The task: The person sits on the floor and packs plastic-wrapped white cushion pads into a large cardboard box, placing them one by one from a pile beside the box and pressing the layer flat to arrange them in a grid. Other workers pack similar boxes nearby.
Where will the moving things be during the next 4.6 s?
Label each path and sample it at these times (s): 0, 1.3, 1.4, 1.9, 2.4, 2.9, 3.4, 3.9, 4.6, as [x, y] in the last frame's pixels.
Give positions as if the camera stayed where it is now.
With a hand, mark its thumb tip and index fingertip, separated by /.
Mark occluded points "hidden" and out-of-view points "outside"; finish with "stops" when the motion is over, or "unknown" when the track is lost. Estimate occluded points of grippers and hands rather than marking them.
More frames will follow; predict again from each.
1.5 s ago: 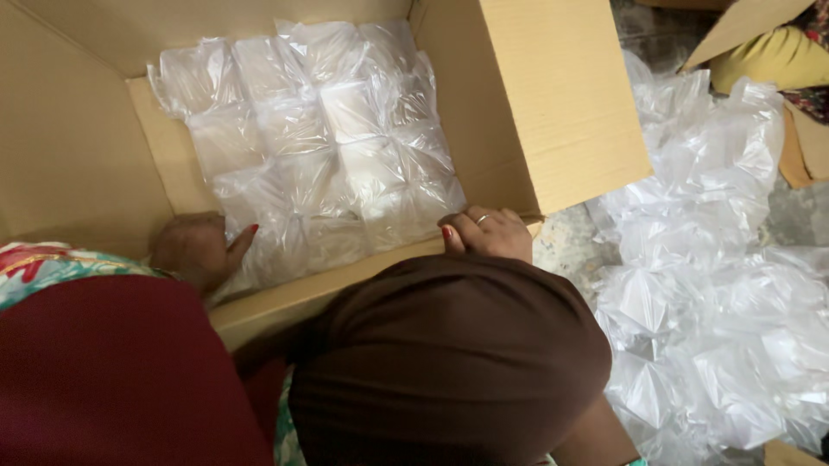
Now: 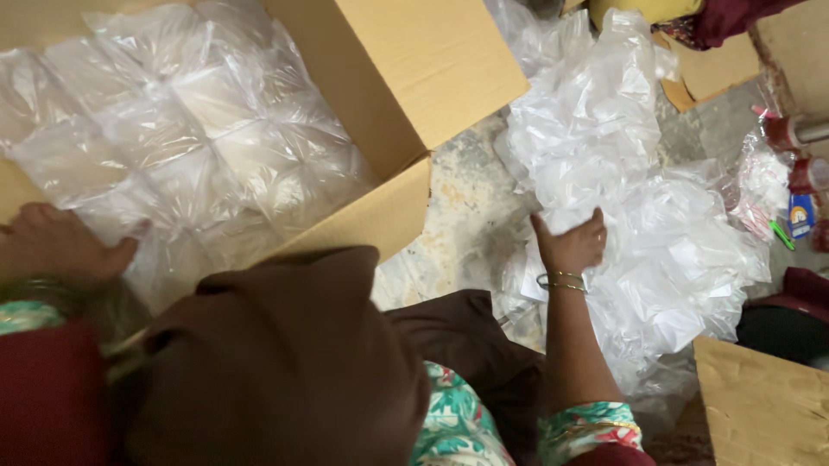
plastic-wrapped white pad: [573, 214] [48, 244] [54, 252] [76, 253] [59, 253] [43, 254] [25, 254] stops
plastic-wrapped white pad: hidden [522, 278] [522, 278] [522, 278] [522, 278] [514, 269] [540, 259] [318, 85] [1, 163]
left hand: [145, 224]/[93, 227] [122, 228]/[66, 193] [128, 228]/[68, 221] [128, 183]/[73, 225] [114, 173]/[37, 182] [139, 94]/[78, 110] [423, 90]/[405, 76] [341, 24]/[348, 24] [27, 124]/outside
right hand: [532, 214]/[601, 204] [371, 205]/[385, 191] [377, 205]/[389, 190] [384, 214]/[391, 197] [425, 231]/[441, 203] [491, 278]/[540, 260] [583, 269]/[563, 246] [392, 187]/[400, 156] [340, 211]/[345, 205]

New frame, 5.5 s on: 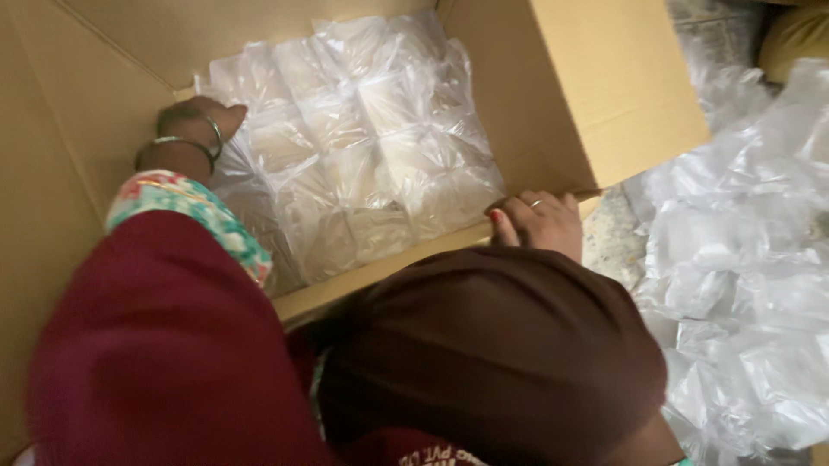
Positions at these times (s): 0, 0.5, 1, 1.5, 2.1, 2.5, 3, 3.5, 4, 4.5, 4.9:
plastic-wrapped white pad: [227, 145] [220, 149] [219, 134] [216, 146] [210, 167] [210, 167] hidden hidden hidden hidden hidden
plastic-wrapped white pad: hidden hidden [780, 361] [797, 363] [770, 352] [641, 145] [153, 36] [175, 61] [178, 67] [185, 72] [191, 72]
left hand: [246, 103]/[217, 114] [253, 102]/[216, 101] [272, 132]/[199, 92] [285, 140]/[197, 101] [456, 61]/outside [618, 186]/[593, 71] [225, 62]/[64, 17] [230, 84]/[111, 51] [224, 82]/[163, 36] [226, 91]/[171, 56] [247, 103]/[211, 63]
right hand: [493, 216]/[498, 214] [497, 217]/[500, 216] [583, 265]/[623, 244] [734, 337]/[826, 395] [818, 380]/[805, 332] [642, 194]/[648, 169] [469, 204]/[474, 205] [474, 202]/[471, 199] [475, 201]/[476, 200] [489, 212]/[486, 213] [489, 219]/[487, 219]

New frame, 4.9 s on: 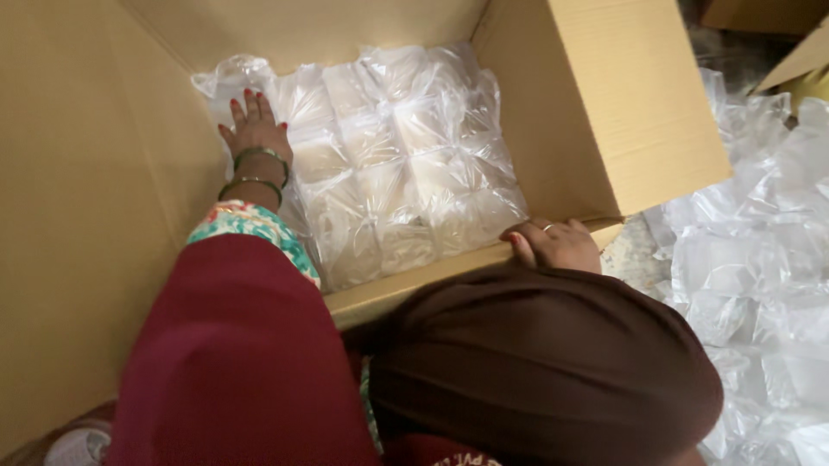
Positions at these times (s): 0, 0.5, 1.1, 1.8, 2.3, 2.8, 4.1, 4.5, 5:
plastic-wrapped white pad: [241, 93] [249, 94] [242, 108] [273, 126] stops
plastic-wrapped white pad: hidden hidden hidden hidden hidden [670, 356] [577, 287] [622, 288] [586, 247]
plastic-wrapped white pad: hidden hidden hidden hidden hidden [680, 315] [637, 296] [673, 323] [654, 284]
left hand: [287, 122]/[258, 85] [292, 118]/[247, 85] [293, 138]/[233, 115] [288, 102]/[235, 85] unknown
right hand: [513, 238]/[511, 238] [512, 245]/[519, 244] [513, 244]/[521, 242] [498, 247]/[509, 242] [551, 291]/[567, 255] [685, 378]/[696, 347] [610, 296]/[667, 295] [657, 334]/[638, 302] [621, 312]/[631, 287]

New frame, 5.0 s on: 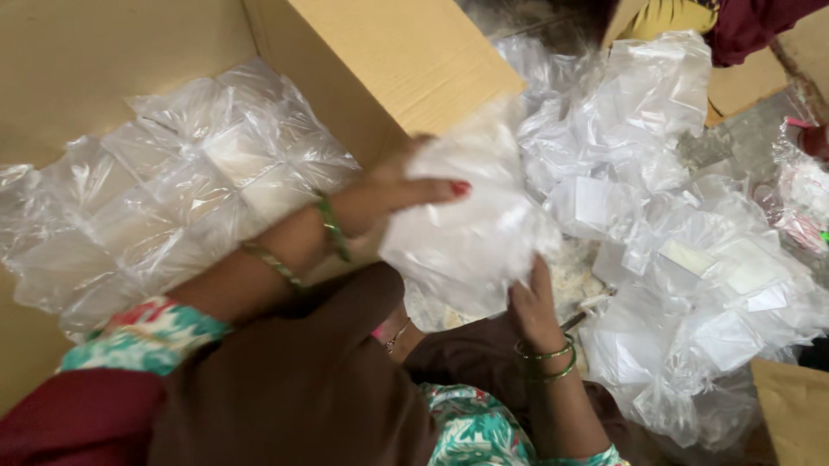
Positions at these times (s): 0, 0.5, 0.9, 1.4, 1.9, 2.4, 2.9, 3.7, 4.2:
plastic-wrapped white pad: [460, 223] [313, 167] [369, 195] [370, 198] [367, 212] stops
plastic-wrapped white pad: [593, 207] [593, 207] [586, 205] [517, 235] [540, 217] [299, 87] [332, 153] [330, 162] [330, 162]
plastic-wrapped white pad: hidden hidden hidden [516, 168] [516, 168] [516, 168] [515, 169] [572, 207] [340, 91]
left hand: [445, 184]/[432, 138] [294, 140]/[292, 152] [366, 183]/[338, 181] [369, 191]/[332, 189] [421, 145]/[359, 64] [263, 69]/[215, 73] [327, 140]/[275, 138] [511, 260]/[513, 98] [353, 115]/[317, 30]
right hand: [517, 274]/[518, 247] [597, 183]/[630, 201] [581, 182]/[606, 205] [498, 257]/[541, 216] [566, 225]/[566, 196] [508, 162]/[564, 136] [481, 197]/[536, 164] [602, 251]/[581, 223] [437, 159]/[448, 118]

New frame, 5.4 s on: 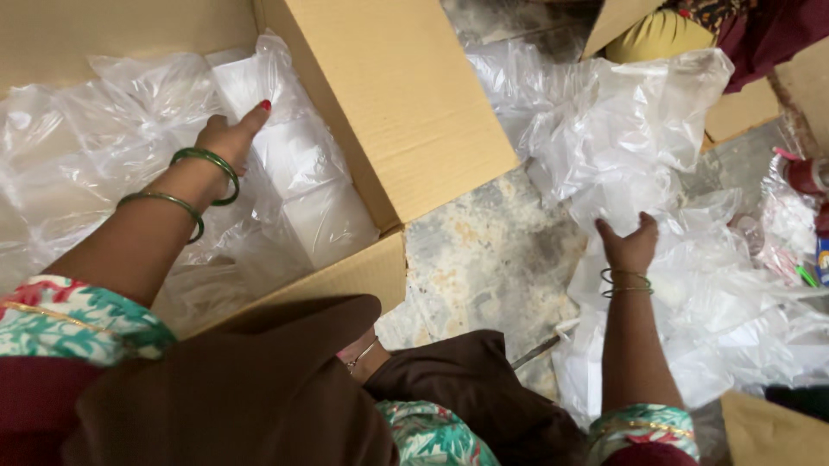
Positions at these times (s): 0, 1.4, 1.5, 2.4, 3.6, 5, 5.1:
plastic-wrapped white pad: [254, 85] [267, 86] [273, 87] stops
plastic-wrapped white pad: [622, 207] [550, 263] [522, 263] [136, 9] [253, 22] stops
left hand: [270, 104]/[230, 121] [256, 99]/[207, 111] [247, 80]/[196, 91] outside/[59, 14] [288, 22]/[224, 48] [297, 103]/[246, 114] [295, 102]/[246, 113]
right hand: [592, 213]/[645, 203] [532, 259]/[584, 234] [509, 263]/[557, 231] [362, 187]/[397, 103] [434, 235]/[445, 195] [550, 269]/[609, 270] [538, 275]/[590, 265]

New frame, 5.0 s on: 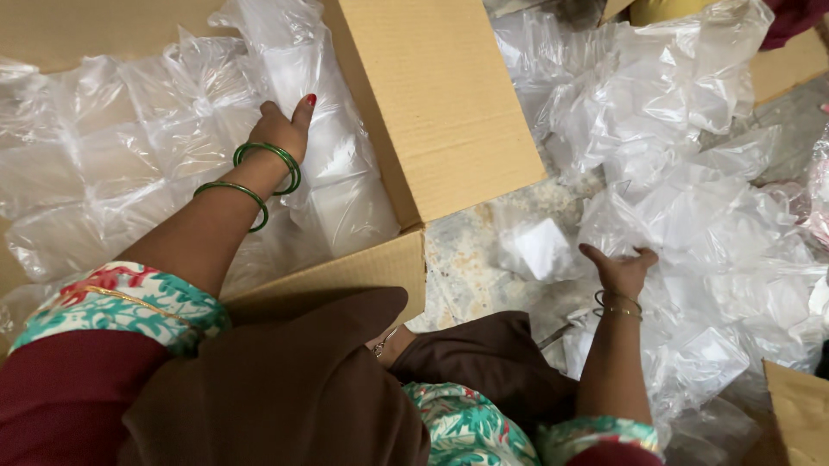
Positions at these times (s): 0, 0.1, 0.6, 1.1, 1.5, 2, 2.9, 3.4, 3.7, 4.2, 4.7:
plastic-wrapped white pad: [535, 246] [535, 246] [518, 257] [433, 291] hidden [242, 174] [291, 226] [287, 222] [290, 223] [286, 221] [293, 216]
plastic-wrapped white pad: hidden hidden hidden hidden hidden [623, 372] [570, 326] [520, 292] [555, 313] [458, 275] [462, 275]
left hand: [317, 93]/[269, 107] [315, 92]/[268, 106] [331, 118]/[288, 131] [372, 188]/[332, 200] [383, 200]/[352, 147] [224, 190]/[229, 147] [277, 230]/[254, 237] [285, 226]/[263, 231] [287, 229]/[264, 237] [302, 236]/[259, 225] [294, 228]/[247, 173]
right hand: [577, 246]/[639, 244] [565, 252]/[619, 240] [513, 256]/[536, 232] [456, 286]/[490, 235] [550, 290]/[572, 260] [530, 316]/[587, 274] [565, 319]/[605, 329] [507, 302]/[550, 288] [549, 325]/[566, 301] [441, 323]/[494, 269] [455, 304]/[515, 241]

